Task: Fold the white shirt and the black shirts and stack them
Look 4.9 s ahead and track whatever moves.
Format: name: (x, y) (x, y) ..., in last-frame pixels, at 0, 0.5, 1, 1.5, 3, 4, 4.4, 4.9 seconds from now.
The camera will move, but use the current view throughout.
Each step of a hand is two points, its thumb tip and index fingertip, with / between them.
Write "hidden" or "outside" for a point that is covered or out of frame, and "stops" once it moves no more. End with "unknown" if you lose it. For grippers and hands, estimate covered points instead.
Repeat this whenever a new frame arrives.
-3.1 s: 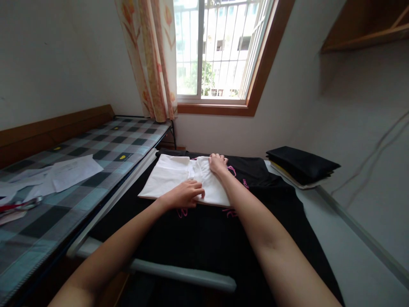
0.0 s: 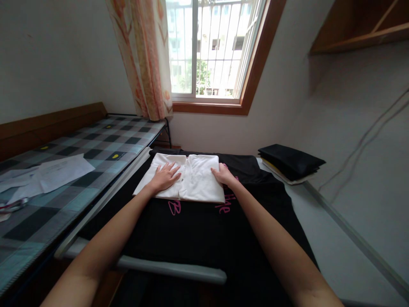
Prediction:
white shirt: (183, 177) (198, 177) (198, 178) (197, 178) (212, 179) (214, 179) (210, 175) (191, 182)
left hand: (180, 175)/(180, 167) (182, 174)/(182, 168) (184, 179)/(183, 170) (166, 168)/(161, 172) (177, 171)/(175, 164) (198, 195)/(201, 180) (199, 197)/(209, 186) (174, 161)/(178, 163)

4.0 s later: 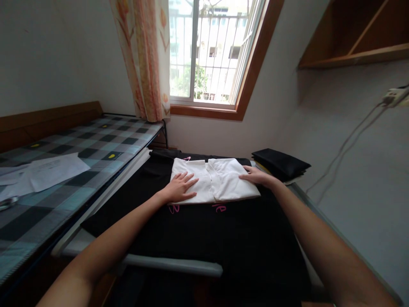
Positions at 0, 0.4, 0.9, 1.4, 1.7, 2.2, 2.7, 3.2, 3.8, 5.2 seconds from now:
white shirt: (212, 180) (208, 175) (189, 182) (188, 180) (189, 180) (190, 180) (190, 180) (198, 172) (205, 176) (205, 173)
left hand: (196, 194)/(199, 180) (197, 196)/(207, 186) (173, 162)/(176, 164) (178, 173)/(178, 165) (186, 178)/(187, 168) (175, 170)/(175, 167) (177, 169)/(176, 164) (179, 167)/(171, 154) (179, 173)/(180, 167) (177, 179)/(183, 173)
right hand: (239, 177)/(237, 169) (224, 155)/(220, 151) (180, 174)/(175, 164) (192, 184)/(191, 174) (192, 185)/(192, 174) (209, 172)/(206, 175) (201, 188)/(208, 192) (218, 174)/(219, 166) (224, 173)/(227, 169) (202, 190)/(201, 183)

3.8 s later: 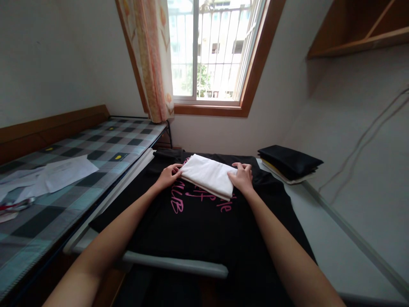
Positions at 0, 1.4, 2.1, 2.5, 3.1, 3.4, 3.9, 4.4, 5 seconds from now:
white shirt: (209, 176) (209, 173) (207, 167) (209, 177) (201, 186) stops
left hand: (183, 172)/(184, 167) (180, 179)/(186, 173) (183, 170)/(187, 165) (174, 153)/(177, 152) (178, 161)/(179, 163) (192, 172)/(196, 169) (193, 180)/(190, 169) (188, 175)/(190, 170) (184, 173)/(184, 172)
right hand: (228, 172)/(232, 167) (206, 190)/(205, 183) (229, 176)/(225, 172) (231, 152)/(228, 147) (218, 170)/(216, 169) (199, 176)/(199, 170) (205, 180)/(209, 169) (215, 175)/(215, 171) (219, 176)/(218, 174)

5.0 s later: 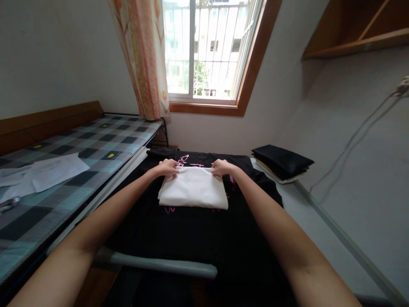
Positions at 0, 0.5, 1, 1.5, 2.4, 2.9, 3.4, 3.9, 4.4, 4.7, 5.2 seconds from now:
white shirt: (194, 188) (205, 145) (205, 168) stops
left hand: (177, 173)/(177, 171) (179, 155)/(185, 153) (189, 173)/(188, 175) (199, 168)/(193, 159) (202, 175)/(205, 168) (202, 175)/(205, 168) unknown
right hand: (212, 175)/(211, 173) (233, 153)/(228, 151) (222, 175)/(221, 177) (203, 166)/(207, 159) (218, 172)/(218, 166) stops

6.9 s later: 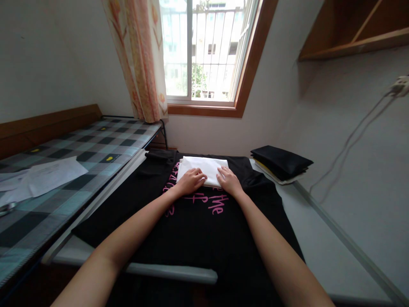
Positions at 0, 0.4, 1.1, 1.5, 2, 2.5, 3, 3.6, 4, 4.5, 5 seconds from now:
white shirt: (204, 171) (204, 171) (204, 171) (204, 171) (204, 171) (204, 171) (206, 167) (205, 166) (249, 160) (295, 114) (280, 155)
left hand: (205, 180)/(207, 180) (205, 180)/(207, 180) (205, 180)/(207, 180) (205, 181)/(207, 180) (206, 186)/(210, 179) (206, 182)/(208, 180) (205, 173)/(207, 171) (189, 161)/(186, 166) (181, 161)/(180, 169) (184, 165)/(184, 171) (185, 166)/(184, 171)

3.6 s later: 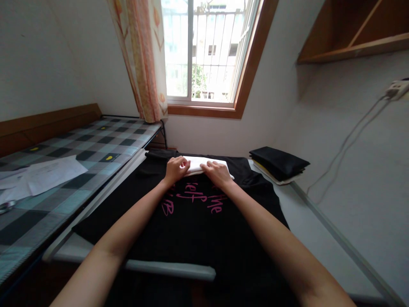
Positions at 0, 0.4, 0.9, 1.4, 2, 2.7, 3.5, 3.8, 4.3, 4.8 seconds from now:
white shirt: (204, 166) (247, 161) (293, 116) (278, 155) (280, 152) (280, 155) (283, 158) stops
left hand: (189, 162)/(186, 166) (180, 161)/(180, 169) (184, 165)/(183, 171) (185, 166)/(184, 171) (185, 166)/(184, 171) (185, 167)/(185, 171) stops
right hand: (206, 169)/(202, 166) (243, 145)/(244, 147) (294, 123)/(293, 125) (267, 158)/(266, 157) (277, 157)/(278, 155) (283, 162)/(283, 156) (284, 171)/(283, 169) (282, 171)/(287, 171) (252, 174)/(259, 165) (217, 179)/(220, 171)

